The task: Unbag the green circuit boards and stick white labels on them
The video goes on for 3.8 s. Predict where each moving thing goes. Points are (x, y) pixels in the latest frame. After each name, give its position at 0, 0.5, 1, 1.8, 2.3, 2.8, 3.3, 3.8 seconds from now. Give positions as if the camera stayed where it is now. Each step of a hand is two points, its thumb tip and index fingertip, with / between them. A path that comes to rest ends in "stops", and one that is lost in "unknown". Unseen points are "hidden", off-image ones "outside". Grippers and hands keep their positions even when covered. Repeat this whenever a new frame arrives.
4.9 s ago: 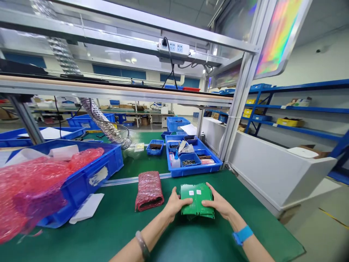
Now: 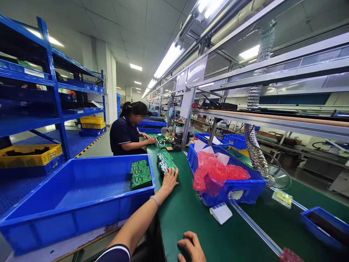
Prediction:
pink bubble wrap bag: (292, 256) (292, 256) (292, 256) outside outside outside outside outside
left hand: (177, 179)/(177, 171) (173, 170)/(174, 163) (184, 160)/(175, 148) outside outside outside (200, 250)/outside (198, 248)/outside

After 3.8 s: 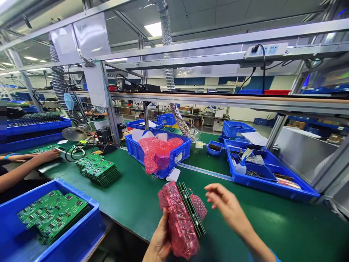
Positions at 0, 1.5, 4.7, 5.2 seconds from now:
pink bubble wrap bag: (180, 220) (188, 217) (149, 213) (154, 170)
bunch of green circuit boards: (191, 209) (182, 200) (220, 209) (220, 209)
bunch of green circuit boards: hidden hidden (181, 204) (234, 197)
left hand: (168, 208)/(180, 206) (184, 215)/(181, 210) (147, 211)/(150, 207) unknown
right hand: (209, 194)/(207, 189) (192, 211)/(185, 207) (184, 196)/(183, 197) (237, 197)/(236, 197)

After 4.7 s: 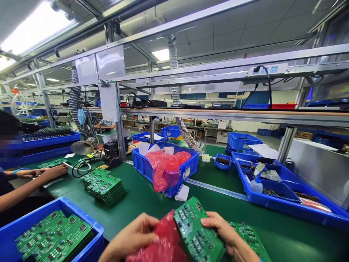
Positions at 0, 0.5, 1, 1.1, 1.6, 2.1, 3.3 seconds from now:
white label sheet: (182, 193) (182, 193) (182, 193) (182, 193) (194, 211) hidden outside
pink bubble wrap bag: (162, 243) (165, 189) (167, 161) stops
bunch of green circuit boards: (198, 231) (256, 222) (245, 231) (245, 232) (245, 234) (242, 236) (246, 239)
right hand: (201, 221)/(199, 222) (261, 223)/(258, 223) (244, 228)/(249, 237) (244, 229)/(250, 237) (254, 261)/(246, 251) outside/(239, 239) outside

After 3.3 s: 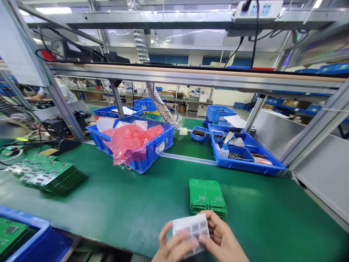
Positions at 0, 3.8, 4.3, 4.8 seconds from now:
white label sheet: (191, 233) hidden hidden (202, 245)
green circuit board: (207, 193) (207, 193) (207, 193) (220, 187)
right hand: (199, 241)/(194, 224) (210, 185)/(206, 178) (227, 199)/(225, 173) (223, 202)/(219, 174)

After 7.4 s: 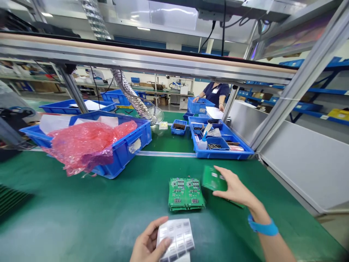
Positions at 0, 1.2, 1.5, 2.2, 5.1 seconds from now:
white label sheet: (176, 239) (169, 256) (169, 255) (168, 256) hidden
green circuit board: (215, 180) (230, 192) stops
left hand: (171, 237)/(168, 220) (169, 246)/(166, 244) (168, 245)/(167, 242) (170, 245)/(169, 240) unknown
right hand: (213, 193)/(212, 169) (174, 240)/(174, 246) (176, 243)/(177, 246) (179, 241)/(176, 241) (186, 203)/(182, 173)

